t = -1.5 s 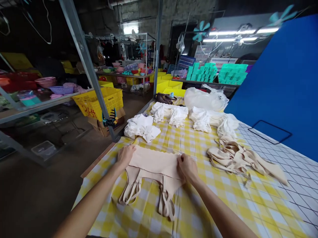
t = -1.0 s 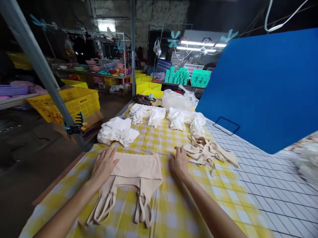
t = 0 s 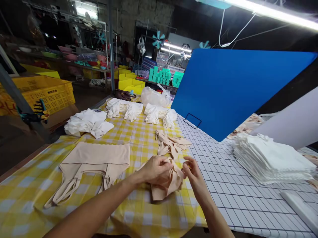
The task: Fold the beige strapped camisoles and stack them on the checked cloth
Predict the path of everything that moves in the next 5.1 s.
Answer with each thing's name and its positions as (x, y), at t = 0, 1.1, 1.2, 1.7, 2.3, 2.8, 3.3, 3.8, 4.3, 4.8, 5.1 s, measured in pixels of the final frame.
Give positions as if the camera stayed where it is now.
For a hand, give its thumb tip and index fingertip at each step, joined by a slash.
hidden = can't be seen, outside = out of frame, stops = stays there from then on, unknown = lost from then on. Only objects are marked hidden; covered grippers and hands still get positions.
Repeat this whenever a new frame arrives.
beige strapped camisole: (166, 180) (194, 189) (191, 185) (162, 189) (160, 195) (170, 168) (173, 163) (154, 193) (156, 194) (158, 186) (163, 195)
left hand: (173, 167)/(168, 173) (201, 166)/(200, 166) (195, 166)/(189, 169) (148, 159)/(150, 155) (165, 170)/(167, 169) (185, 137)/(188, 139) (147, 123)/(154, 119) (127, 185)/(134, 179) (157, 174)/(161, 167) (174, 160)/(171, 161) (182, 170)/(171, 170)
right hand: (182, 165)/(181, 159) (204, 157)/(200, 164) (203, 157)/(201, 165) (184, 168)/(183, 170) (167, 168)/(166, 172) (163, 182)/(164, 171) (201, 179)/(196, 176) (181, 205)/(179, 211) (163, 172)/(166, 176) (175, 161)/(178, 166) (176, 160)/(179, 162)

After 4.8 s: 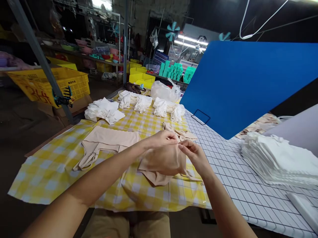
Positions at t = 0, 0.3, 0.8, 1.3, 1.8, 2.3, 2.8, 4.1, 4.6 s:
beige strapped camisole: (163, 163) (167, 167) (158, 151) (154, 151) (166, 165) (200, 177) (187, 198) (162, 166) (159, 165)
left hand: (179, 144)/(176, 145) (186, 149)/(175, 150) (146, 113)/(146, 117) (143, 125)/(142, 130) (179, 146)/(178, 144) (148, 163)/(148, 163) (138, 164)/(132, 166) (136, 159)/(145, 155) (135, 160)/(140, 156)
right hand: (179, 145)/(182, 150) (181, 142)/(183, 146) (183, 160)/(182, 162) (184, 150)/(185, 154) (174, 141)/(176, 144) (247, 151)/(245, 160) (239, 185)/(238, 185) (188, 154)/(186, 150) (186, 161)/(185, 162)

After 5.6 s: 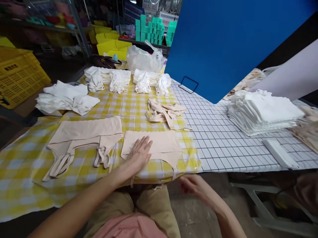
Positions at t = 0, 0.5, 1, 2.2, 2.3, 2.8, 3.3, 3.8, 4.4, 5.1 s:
left hand: (148, 153)/(151, 142) (176, 171)/(174, 153) (176, 170)/(174, 152) (186, 183)/(186, 190) (181, 182)/(182, 189) (171, 169)/(170, 174) (163, 151)/(164, 152) (162, 147)/(164, 149) (162, 147)/(163, 150) (144, 161)/(151, 153)
right hand: (179, 175)/(179, 184) (181, 195)/(181, 199) (216, 213)/(212, 208) (190, 186)/(190, 197) (188, 183)/(188, 191) (176, 172)/(171, 173) (170, 149)/(169, 152) (166, 146)/(165, 148) (166, 146)/(164, 150) (178, 180)/(178, 174)

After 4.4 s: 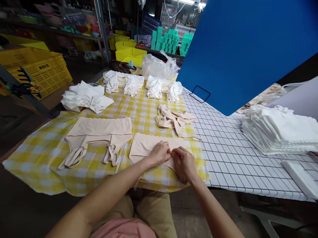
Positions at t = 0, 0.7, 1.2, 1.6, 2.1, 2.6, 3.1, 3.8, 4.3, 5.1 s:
beige strapped camisole: (156, 147) (159, 150) (159, 152) (157, 152) (154, 154) (154, 154) (154, 153) (157, 151) (159, 149) (160, 149)
left hand: (169, 154)/(169, 156) (150, 164)/(158, 158) (136, 173)/(142, 159) (138, 174)/(142, 159) (138, 175)/(142, 158) (139, 175)/(142, 161) (146, 173)/(144, 182) (146, 165)/(143, 173) (149, 153)/(149, 154) (149, 151)/(149, 153)
right hand: (174, 153)/(171, 156) (183, 190)/(183, 184) (129, 190)/(130, 182) (149, 229)/(145, 212) (157, 222)/(150, 214) (171, 189)/(164, 203) (145, 176)/(149, 191) (150, 167)/(147, 168) (154, 153)/(153, 158) (155, 151)/(153, 155)

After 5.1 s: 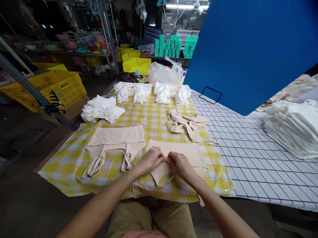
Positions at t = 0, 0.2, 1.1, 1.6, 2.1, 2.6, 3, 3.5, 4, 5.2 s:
beige strapped camisole: (175, 156) (175, 156) (176, 158) (173, 159) (177, 156) (178, 156) (177, 167) (168, 173) (105, 153) outside
left hand: (164, 158)/(164, 160) (163, 158)/(164, 161) (156, 168)/(164, 165) (150, 142)/(147, 141) (152, 138)/(151, 139) (145, 158)/(153, 160) (146, 173)/(151, 175) (121, 152)/(124, 153) (77, 140)/(81, 141) (1, 118)/(18, 123)
right hand: (170, 159)/(169, 162) (170, 159)/(169, 164) (166, 215)/(161, 206) (196, 145)/(200, 148) (198, 144)/(207, 148) (212, 169)/(210, 169) (212, 183)/(204, 179) (223, 173)/(215, 169) (143, 136)/(149, 144) (127, 105)/(146, 116)

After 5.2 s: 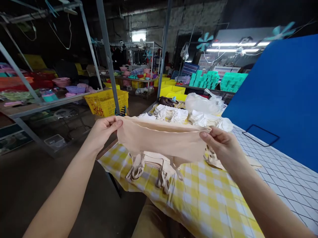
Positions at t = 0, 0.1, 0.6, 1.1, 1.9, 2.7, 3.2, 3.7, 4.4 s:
beige strapped camisole: (160, 139) (163, 144) (168, 145) (156, 154) (157, 153) stops
beige strapped camisole: (214, 157) (214, 157) (214, 157) (214, 157) (214, 157) (226, 158) (209, 181) (236, 183) (229, 186)
left hand: (124, 122)/(123, 125) (126, 119)/(124, 123) (125, 122)/(124, 123) (135, 136)/(135, 140) (140, 139)/(137, 140) (165, 152)/(166, 147) (199, 205)/(205, 210) (194, 205)/(193, 208) (216, 178)/(213, 178)
right hand: (200, 132)/(210, 143) (203, 131)/(214, 141) (206, 137)/(217, 148) (179, 147)/(183, 154) (177, 148)/(176, 152) (217, 165)/(212, 167) (219, 193)/(217, 190) (265, 174)/(261, 176) (247, 186)/(240, 185)

